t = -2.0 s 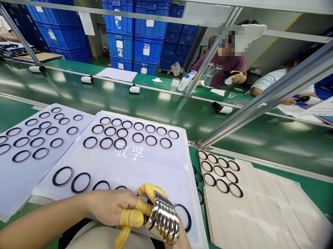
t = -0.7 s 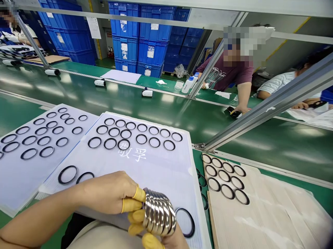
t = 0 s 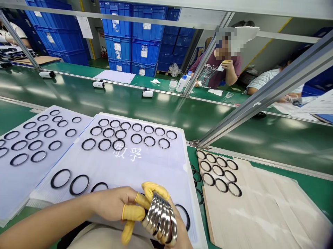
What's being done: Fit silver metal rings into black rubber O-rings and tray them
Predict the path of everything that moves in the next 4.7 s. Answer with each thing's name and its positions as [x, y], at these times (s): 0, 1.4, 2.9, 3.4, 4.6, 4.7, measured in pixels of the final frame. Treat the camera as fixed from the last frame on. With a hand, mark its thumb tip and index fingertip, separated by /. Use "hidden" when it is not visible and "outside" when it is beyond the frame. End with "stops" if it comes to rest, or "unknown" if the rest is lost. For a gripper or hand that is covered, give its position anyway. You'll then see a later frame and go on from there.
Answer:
stack of silver metal rings: [161, 220] [150, 209] [142, 215] [133, 210] [171, 152] [167, 157]
left hand: [147, 215]/[149, 230] [133, 200]/[127, 214] [134, 209]/[144, 214] [120, 198]/[130, 209] [100, 185]/[108, 179] [101, 186]/[110, 180]

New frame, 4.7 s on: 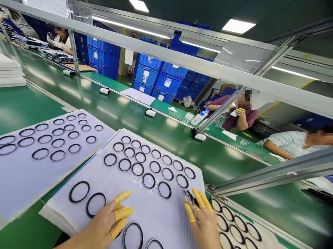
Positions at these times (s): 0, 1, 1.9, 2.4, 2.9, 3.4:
stack of silver metal rings: [191, 203] [199, 209] hidden hidden hidden hidden
left hand: [121, 218]/[132, 213] [118, 223]/[129, 218] [86, 230]/[95, 224] [62, 224]/[70, 217] [78, 229]/[87, 222] [72, 204]/[80, 193]
right hand: [187, 203]/[186, 204] [196, 209]/[194, 209] unknown

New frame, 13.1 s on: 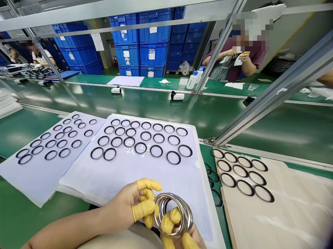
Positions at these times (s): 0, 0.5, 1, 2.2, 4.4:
stack of silver metal rings: [173, 214] [154, 217] [151, 212] [159, 221] [171, 218]
left hand: [155, 204]/[160, 190] [156, 206]/[160, 207] [156, 206]/[160, 209] [155, 208]/[168, 213] [172, 221]/[173, 211]

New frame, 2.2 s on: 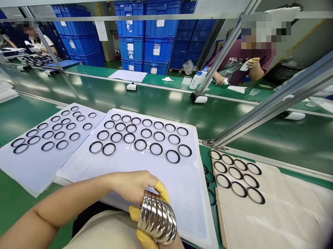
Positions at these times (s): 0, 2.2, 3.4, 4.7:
stack of silver metal rings: [158, 218] [170, 216] [175, 223] [169, 226]
left hand: [155, 205]/[167, 211] [171, 218]/[172, 208] [152, 244]/outside [168, 223]/[157, 222]
right hand: [133, 239]/[129, 214] outside/[147, 210] [145, 232]/[146, 200] outside/[157, 186]

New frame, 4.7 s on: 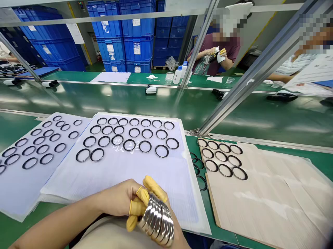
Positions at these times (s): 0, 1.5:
stack of silver metal rings: [157, 220] [156, 212]
left hand: [154, 217]/[146, 219] [154, 208]/[142, 214]
right hand: outside/[147, 183] [142, 248]/[129, 224]

